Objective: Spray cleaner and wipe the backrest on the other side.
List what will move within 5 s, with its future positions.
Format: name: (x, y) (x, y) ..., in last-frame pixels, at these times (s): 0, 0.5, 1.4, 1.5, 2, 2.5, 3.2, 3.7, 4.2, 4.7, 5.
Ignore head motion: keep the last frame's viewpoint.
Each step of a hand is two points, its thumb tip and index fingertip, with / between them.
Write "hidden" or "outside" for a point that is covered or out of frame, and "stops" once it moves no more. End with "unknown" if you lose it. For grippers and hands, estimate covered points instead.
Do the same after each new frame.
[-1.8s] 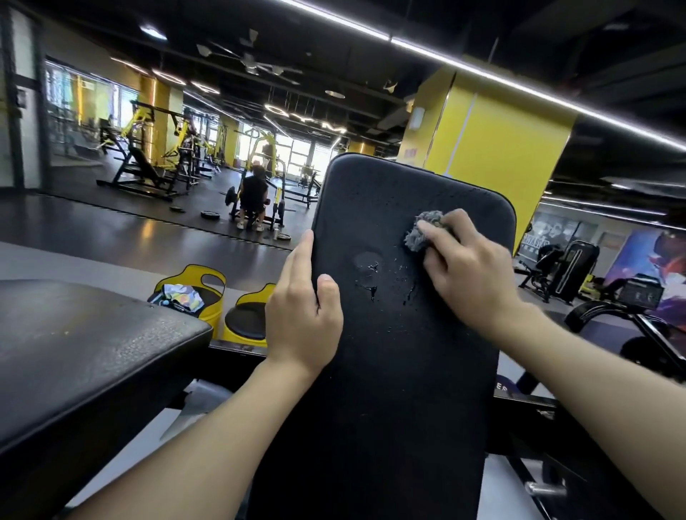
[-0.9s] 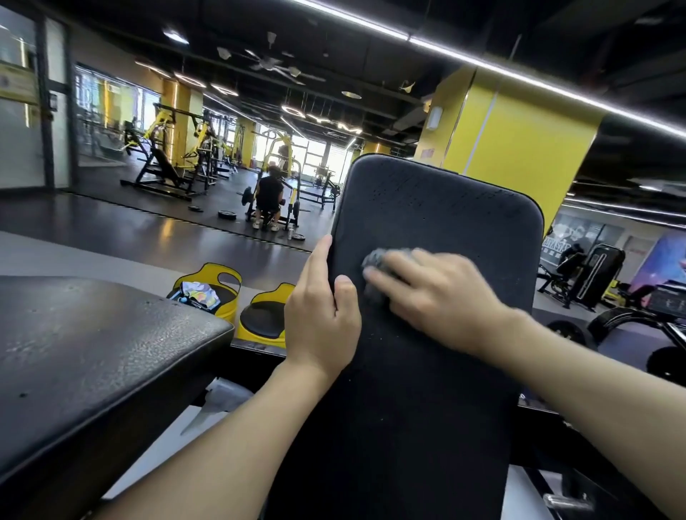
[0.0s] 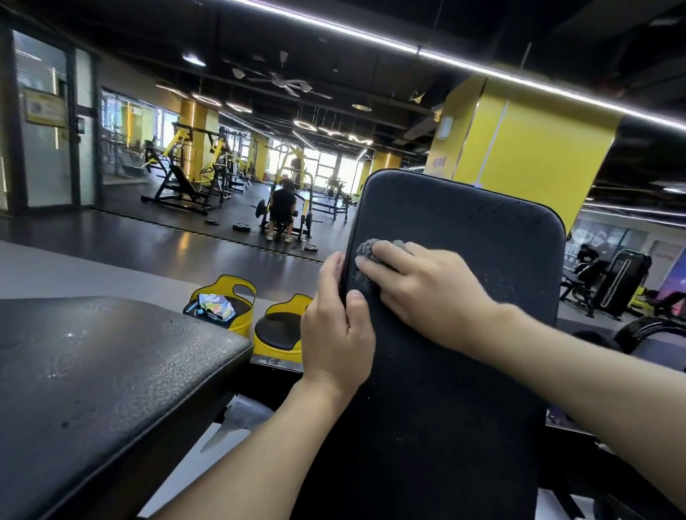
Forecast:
gray crumpled cleaning cloth: (373, 259) (397, 232) (425, 304) (453, 284) (427, 349) (502, 318) (534, 331) (502, 400) (512, 362) (456, 382) (472, 349)
left hand: (349, 289)/(341, 252) (335, 288)/(331, 254) (342, 294)/(342, 268) (343, 295)/(343, 268) (345, 293)/(342, 268) (344, 294)/(343, 268) (339, 294)/(339, 270) (340, 295)/(337, 269) (339, 295)/(335, 271) (340, 300)/(337, 271) (342, 309)/(335, 277)
right hand: (384, 276)/(365, 260) (409, 250)/(387, 227) (447, 311)/(420, 295) (469, 300)/(450, 276) (443, 351)/(418, 335) (514, 334)/(490, 308) (549, 355)/(526, 319) (521, 413)/(491, 387) (534, 377)/(505, 350) (472, 398)/(449, 370) (480, 373)/(464, 340)

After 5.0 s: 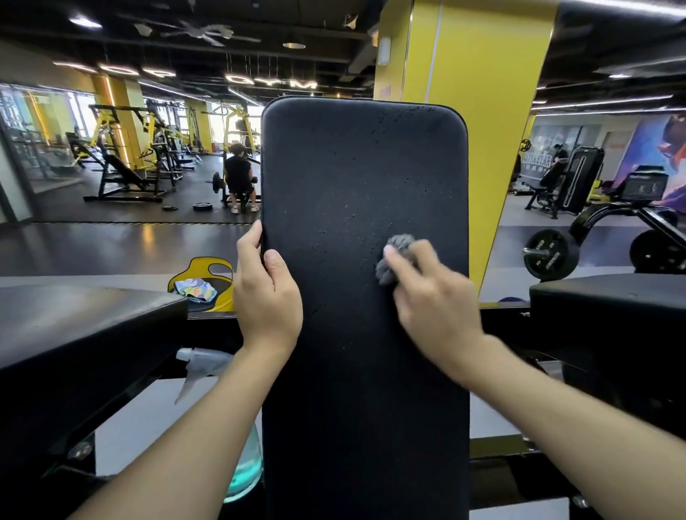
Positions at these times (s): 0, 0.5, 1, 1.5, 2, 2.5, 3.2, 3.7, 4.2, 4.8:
gray crumpled cleaning cloth: (396, 258) (355, 307) (369, 250) (329, 301) (303, 302) (272, 290) (276, 300) (291, 305) (307, 370) (315, 298)
left hand: (266, 249)/(256, 222) (266, 255)/(258, 224) (268, 256)/(260, 225) (254, 272)/(260, 244) (238, 282)/(252, 264) (260, 315)/(264, 292) (271, 319)/(261, 266) (270, 329)/(287, 295) (279, 381)/(304, 364) (284, 320)/(312, 300)
right hand: (406, 278)/(388, 252) (369, 309)/(348, 297) (385, 257)/(362, 246) (344, 308)/(322, 289) (327, 299)/(300, 294) (300, 312)/(266, 301) (389, 292)/(356, 243) (390, 308)/(375, 255) (412, 288)/(394, 247) (419, 278)/(409, 235)

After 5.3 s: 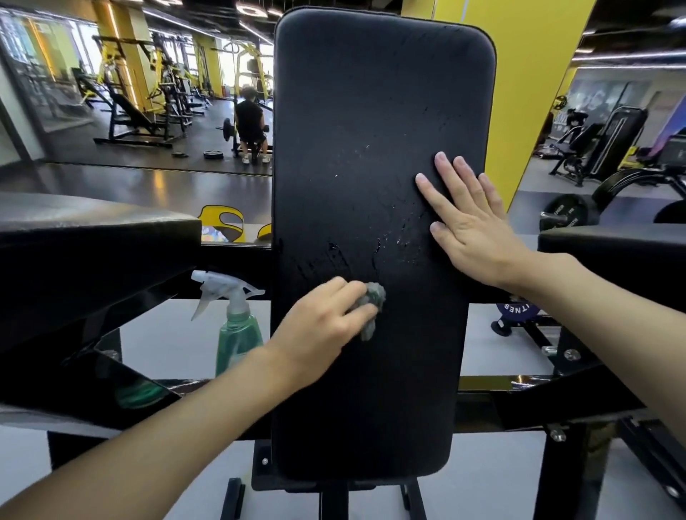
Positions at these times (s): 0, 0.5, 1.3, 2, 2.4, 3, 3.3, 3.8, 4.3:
gray crumpled cleaning cloth: (369, 307) (384, 269) (418, 234) (458, 266) (462, 271) (448, 321) (429, 319) (417, 320) (385, 277)
left hand: (344, 301)/(364, 303) (352, 267)/(374, 268) (384, 242)/(409, 233) (428, 251)/(438, 261) (440, 269)/(449, 272) (427, 321)/(435, 322) (398, 322)/(419, 317) (384, 315)/(401, 317) (352, 285)/(375, 277)
right hand: (437, 221)/(420, 174) (451, 263)/(430, 199) (466, 297)/(428, 199) (494, 250)/(455, 191) (490, 251)/(452, 188) (482, 274)/(449, 207) (477, 289)/(448, 217) (435, 343)/(442, 237) (420, 347)/(410, 235)

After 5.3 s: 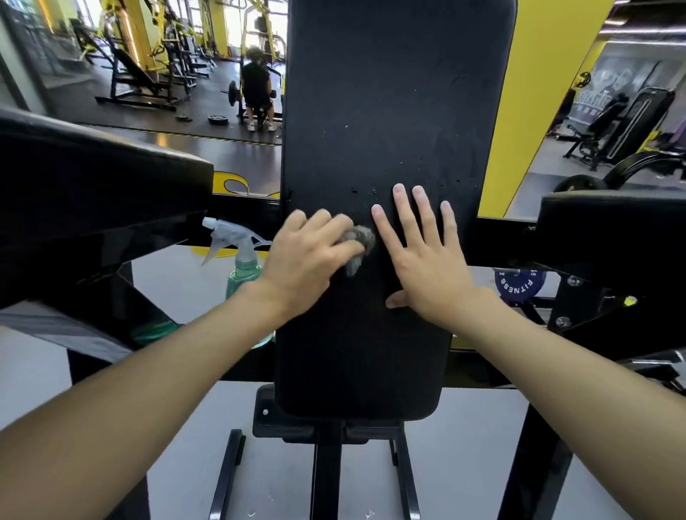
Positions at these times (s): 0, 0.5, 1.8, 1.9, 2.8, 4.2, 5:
gray crumpled cleaning cloth: (357, 248) (344, 265) (311, 298) (304, 284) (317, 339) (383, 344) (422, 324)
left hand: (324, 247)/(347, 249) (310, 275)/(340, 264) (267, 309)/(302, 294) (263, 309)/(296, 285) (285, 346)/(311, 336) (359, 337)/(372, 340) (394, 326)/(409, 320)
right hand: (393, 311)/(384, 206) (394, 312)/(386, 212) (393, 308)/(384, 222) (392, 310)/(384, 223) (455, 295)/(423, 230) (468, 312)/(424, 249) (477, 308)/(428, 254)

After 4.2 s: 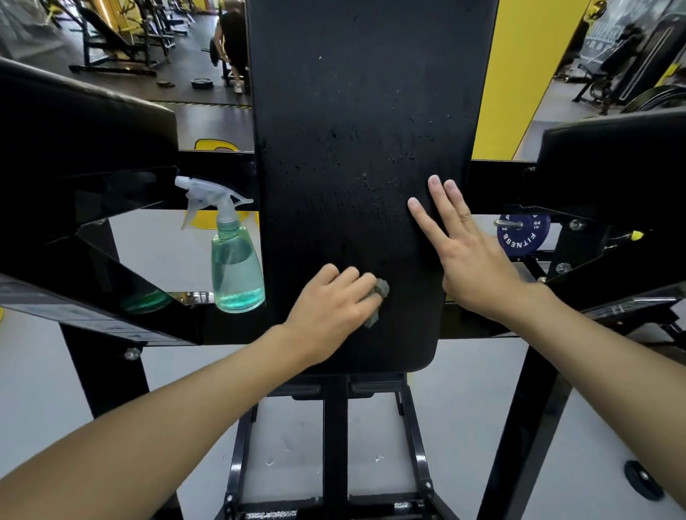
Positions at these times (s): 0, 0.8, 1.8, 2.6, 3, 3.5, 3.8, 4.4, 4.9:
gray crumpled cleaning cloth: (375, 299) (415, 277) (435, 324) (407, 313) (385, 304) (354, 317) (335, 299) (303, 341) (285, 346)
left hand: (350, 293)/(364, 296) (385, 280)/(402, 274) (409, 326)/(429, 319) (384, 318)/(398, 309) (362, 316)/(380, 301) (332, 327)/(351, 311) (316, 308)/(330, 296) (272, 351)/(296, 334) (281, 383)/(292, 336)
right hand: (462, 261)/(415, 197) (472, 256)/(419, 202) (490, 320)/(443, 267) (467, 316)/(443, 269) (433, 303)/(409, 268) (431, 310)/(408, 268) (395, 292)/(371, 250) (393, 301)/(362, 251) (295, 401)/(285, 345)

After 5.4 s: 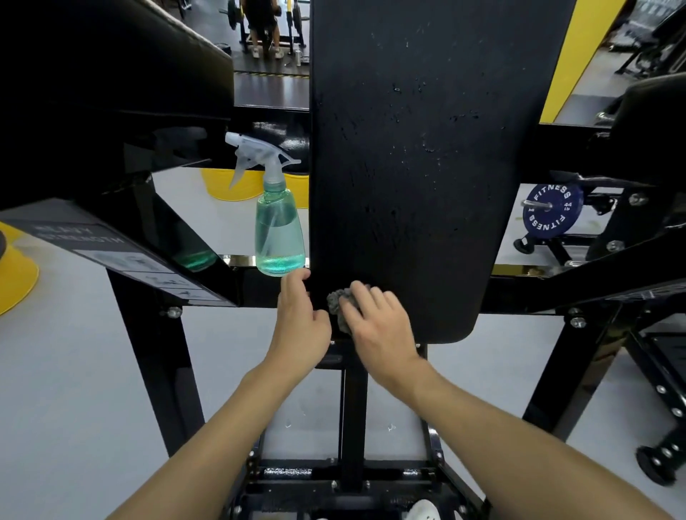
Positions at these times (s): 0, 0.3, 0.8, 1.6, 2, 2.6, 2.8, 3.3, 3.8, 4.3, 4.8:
gray crumpled cleaning cloth: (344, 307) (366, 304) (392, 335) (442, 333) (329, 321) (374, 275) (338, 270) (366, 206) (512, 164) (427, 95) (341, 35)
left hand: (316, 312)/(315, 270) (322, 313)/(313, 265) (326, 315)/(314, 262) (317, 307)/(316, 271) (309, 288)/(314, 271) (308, 256)/(310, 236) (305, 238)/(309, 219) (307, 187)/(312, 170) (317, 97)/(305, 88) (318, 72)/(315, 44) outside
right hand: (356, 312)/(349, 300) (380, 308)/(369, 296) (411, 343)/(391, 328) (414, 341)/(447, 321) (331, 348)/(317, 320) (369, 299)/(371, 280) (348, 278)/(349, 279) (359, 228)/(363, 214) (500, 188)/(513, 170) (430, 126)/(433, 112) (350, 82)/(346, 65)

